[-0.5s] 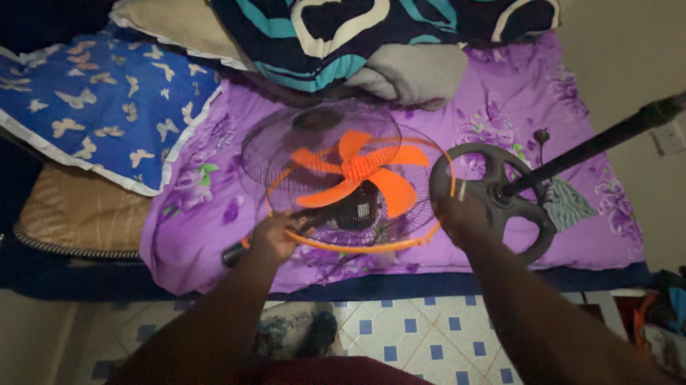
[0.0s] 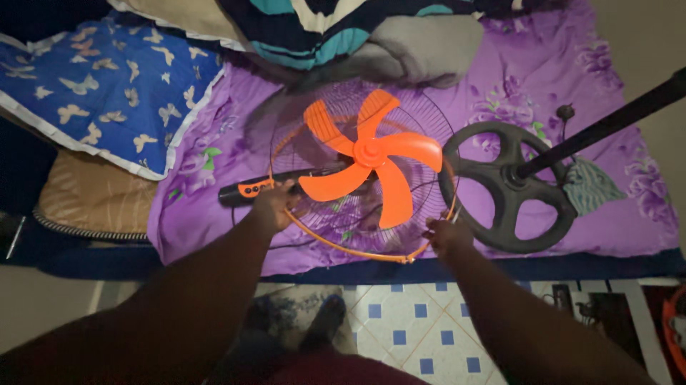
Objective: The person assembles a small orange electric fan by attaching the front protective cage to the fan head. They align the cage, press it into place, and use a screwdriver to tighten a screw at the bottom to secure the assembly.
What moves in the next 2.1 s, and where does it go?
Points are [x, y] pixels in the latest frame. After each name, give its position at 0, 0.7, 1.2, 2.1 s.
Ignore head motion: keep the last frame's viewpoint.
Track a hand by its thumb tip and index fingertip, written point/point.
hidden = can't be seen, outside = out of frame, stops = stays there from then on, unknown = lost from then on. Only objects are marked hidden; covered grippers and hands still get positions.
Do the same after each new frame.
orange plastic rim ring: [362, 184] [364, 172] [368, 173] [370, 169]
left hand: [289, 194]/[286, 183] [281, 180]/[272, 176] [286, 184]/[277, 174] [288, 189]/[286, 193]
right hand: [430, 222]/[440, 213] [452, 200]/[442, 197] [445, 203]/[448, 200] [451, 197]/[448, 188]

